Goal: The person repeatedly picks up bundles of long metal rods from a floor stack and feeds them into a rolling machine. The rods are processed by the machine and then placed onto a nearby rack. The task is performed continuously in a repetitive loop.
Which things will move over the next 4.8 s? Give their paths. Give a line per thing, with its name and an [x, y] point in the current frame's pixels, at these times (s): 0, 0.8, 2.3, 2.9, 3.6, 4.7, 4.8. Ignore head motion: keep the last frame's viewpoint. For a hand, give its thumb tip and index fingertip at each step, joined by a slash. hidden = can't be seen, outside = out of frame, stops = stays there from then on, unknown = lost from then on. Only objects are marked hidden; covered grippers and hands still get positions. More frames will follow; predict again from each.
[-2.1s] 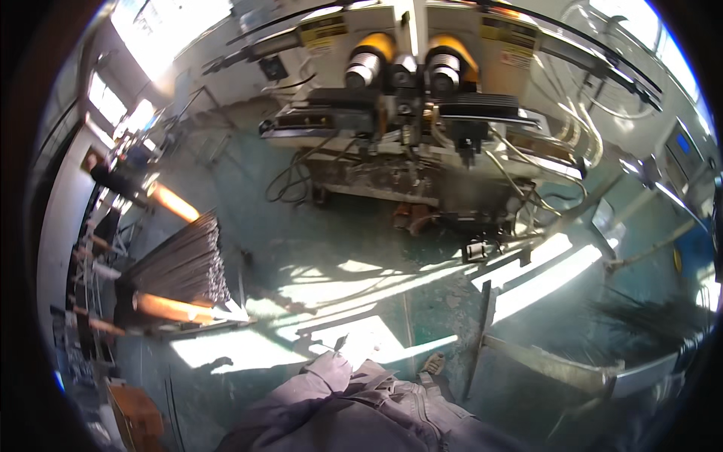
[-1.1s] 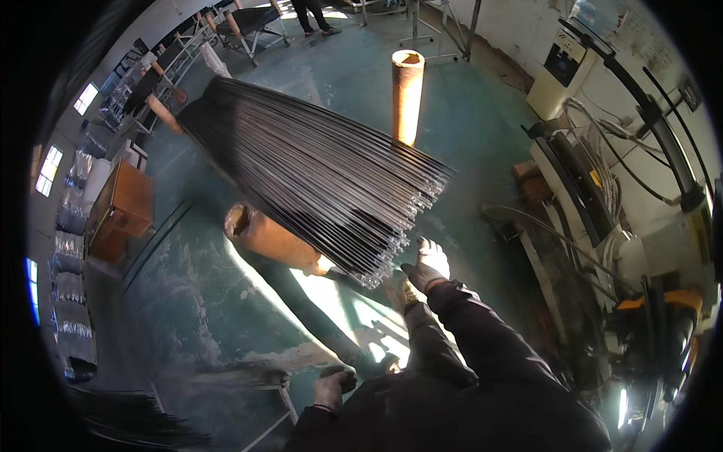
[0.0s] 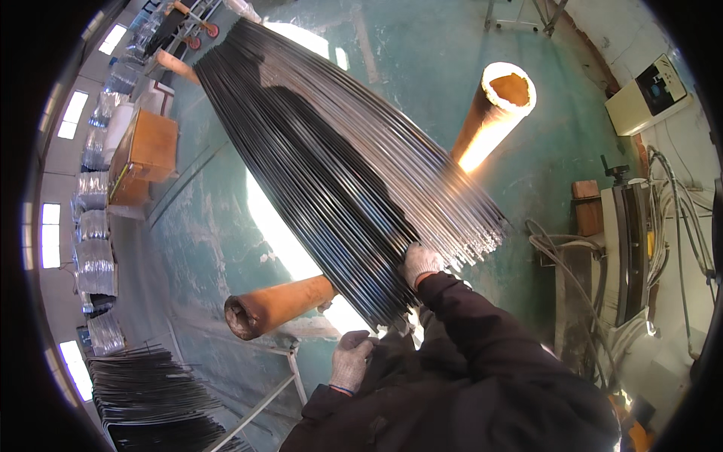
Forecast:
bundle of dark metal rods: [333, 169] [323, 178] outside [599, 451] [593, 446] outside outside
left hand: [370, 343]/[367, 336] [364, 330]/[366, 322] [629, 437]/[640, 425] [650, 349]/[648, 350] [663, 319]/[661, 321] [648, 369]/[641, 377] [645, 369]/[639, 379]
right hand: [402, 264]/[415, 254] [412, 269]/[427, 266] outside outside [586, 451]/[587, 450] outside outside

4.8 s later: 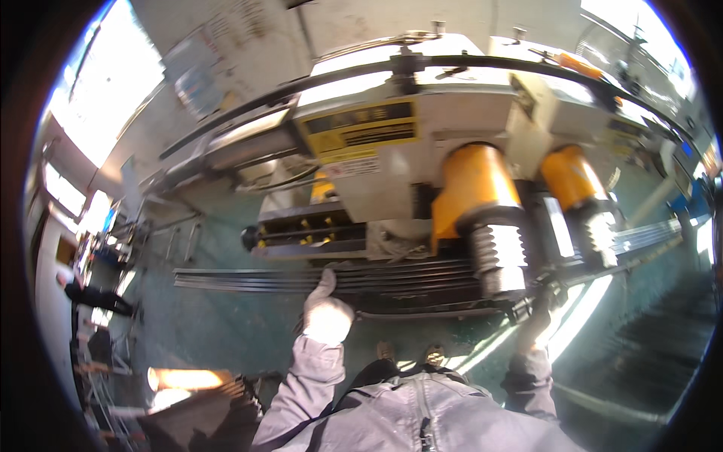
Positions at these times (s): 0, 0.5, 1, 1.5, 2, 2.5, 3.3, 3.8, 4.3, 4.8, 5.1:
bundle of dark metal rods: [514, 271] [465, 269] [483, 272] [537, 278] [526, 307] [526, 269] [527, 262] [545, 273] [549, 285] [550, 278] [551, 278]
left hand: [318, 271]/[338, 270] [199, 273]/[205, 266] [179, 276]/[185, 267] [187, 295]/[199, 282] [338, 318]/[334, 312] [323, 302]/[329, 300] [242, 259]/[261, 250] [207, 139]/[207, 125] [453, 41]/[458, 32] [518, 54]/[504, 27] [512, 49]/[500, 18]
right hand: [546, 291]/[540, 289] [504, 368]/[498, 375] [477, 388]/[475, 397] [471, 354]/[474, 360] [510, 339]/[513, 345] [498, 369]/[499, 375] [563, 268]/[550, 258] [560, 236]/[553, 228] [552, 237]/[554, 226] stops

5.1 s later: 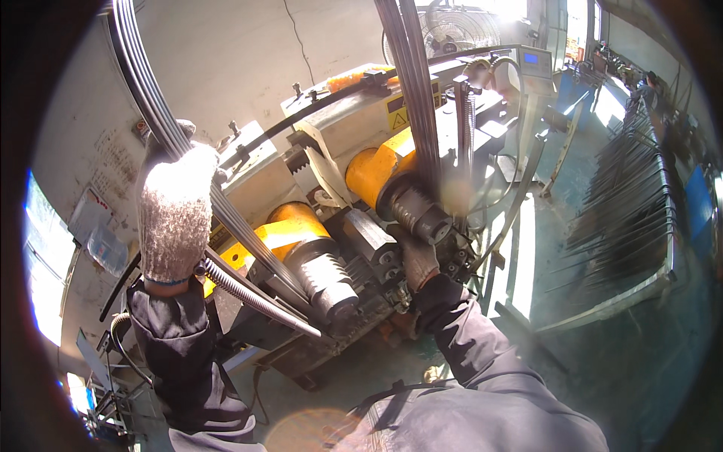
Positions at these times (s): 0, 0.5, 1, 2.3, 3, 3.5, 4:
bundle of dark metal rods: [381, 271] [380, 273] [379, 272] [381, 282] [524, 334] [690, 287] [670, 200]
left hand: [206, 160]/[199, 140] [203, 169]/[212, 156] [172, 125]/[174, 118] [174, 175]/[189, 183] [257, 439]/[260, 407] [534, 389]/[543, 387] [594, 333]/[592, 331]
right hand: [392, 236]/[393, 225] [391, 233]/[392, 225] [391, 234]/[390, 227] [386, 250]/[388, 240] [512, 304]/[508, 304] [682, 266]/[687, 261] [671, 200]/[672, 188]

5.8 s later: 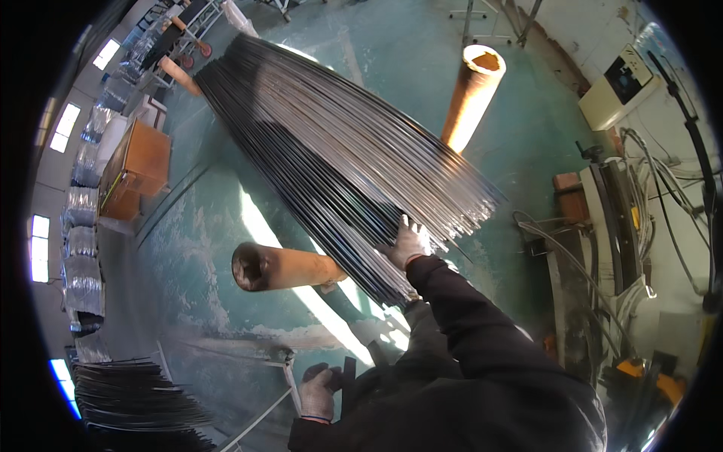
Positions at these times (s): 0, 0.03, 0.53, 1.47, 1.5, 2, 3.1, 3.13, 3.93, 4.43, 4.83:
bundle of dark metal rods: hidden hidden [322, 167] [299, 188] [301, 191] [330, 233] [574, 377] [579, 376] [607, 389] [612, 406] [616, 406]
left hand: [329, 376]/[328, 368] [325, 371]/[324, 363] [342, 338]/[342, 331] [355, 311]/[358, 304] [357, 310]/[359, 303] [362, 271]/[373, 274] [667, 330]/[673, 312] [674, 310]/[677, 291] [662, 295]/[658, 303] [666, 279]/[662, 284] [665, 275]/[661, 282]
right hand: [387, 248]/[412, 221] [381, 247]/[408, 218] [394, 240]/[406, 233] [386, 266]/[400, 265] [387, 269]/[401, 269] [465, 412]/[474, 409] outside outside [615, 431]/[615, 431] [622, 436]/[622, 431] [616, 424]/[620, 423]

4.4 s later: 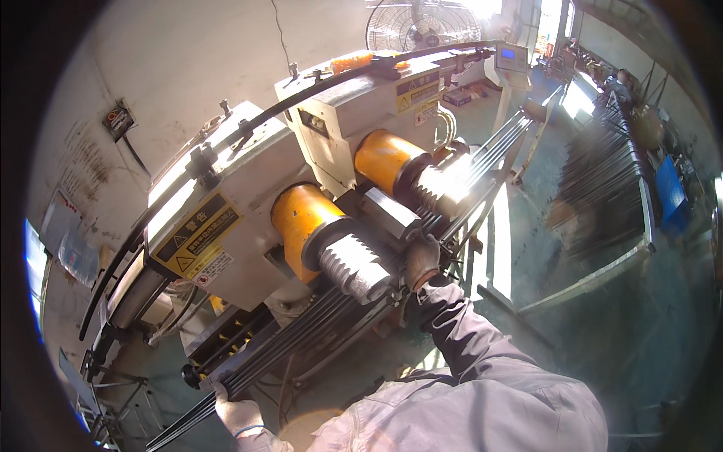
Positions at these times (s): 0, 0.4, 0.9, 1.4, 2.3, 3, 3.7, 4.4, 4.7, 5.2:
bundle of dark metal rods: [386, 269] [384, 258] [395, 260] [329, 309] [325, 294] [415, 261] [392, 236] [385, 249] [386, 249] [381, 252]
left hand: [213, 381]/[222, 371] [213, 378]/[222, 367] [227, 375]/[234, 364] [173, 425]/[174, 417] [154, 447]/[158, 433] [290, 401]/[286, 395] [248, 401]/[258, 395] [105, 357]/[115, 343] [78, 304]/[80, 293] [176, 100]/[172, 85]
right hand: [413, 226]/[406, 237] [403, 251]/[399, 242] [413, 240]/[409, 249] [463, 328]/[463, 329] [432, 350]/[434, 354] [435, 327]/[436, 327] [447, 340]/[449, 336] [414, 244]/[404, 234] [400, 220]/[397, 212] [404, 213]/[396, 205]

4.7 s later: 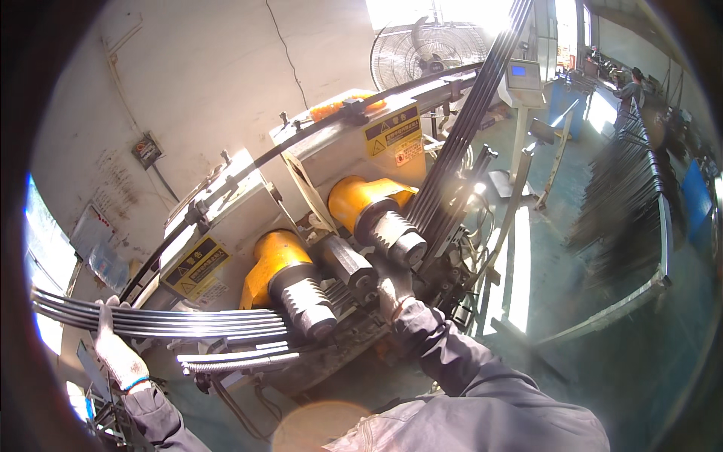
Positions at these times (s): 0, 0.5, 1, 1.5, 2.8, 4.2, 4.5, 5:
bundle of dark metal rods: [361, 288] [360, 290] [361, 288] [361, 289] [354, 301] [436, 342] [596, 369] [652, 257]
left hand: [103, 306]/[105, 299] [155, 185]/[154, 171] [180, 178]/[175, 166] [179, 177]/[174, 166] [191, 240]/[189, 215] [195, 395]/[181, 362] [347, 432]/[354, 422] [494, 397]/[488, 389]
right hand: [370, 263]/[372, 254] [373, 256]/[369, 247] [372, 253]/[370, 245] [370, 253]/[372, 241] [372, 275]/[369, 269] [444, 318]/[440, 318] [617, 329]/[615, 329] [667, 241]/[667, 236]

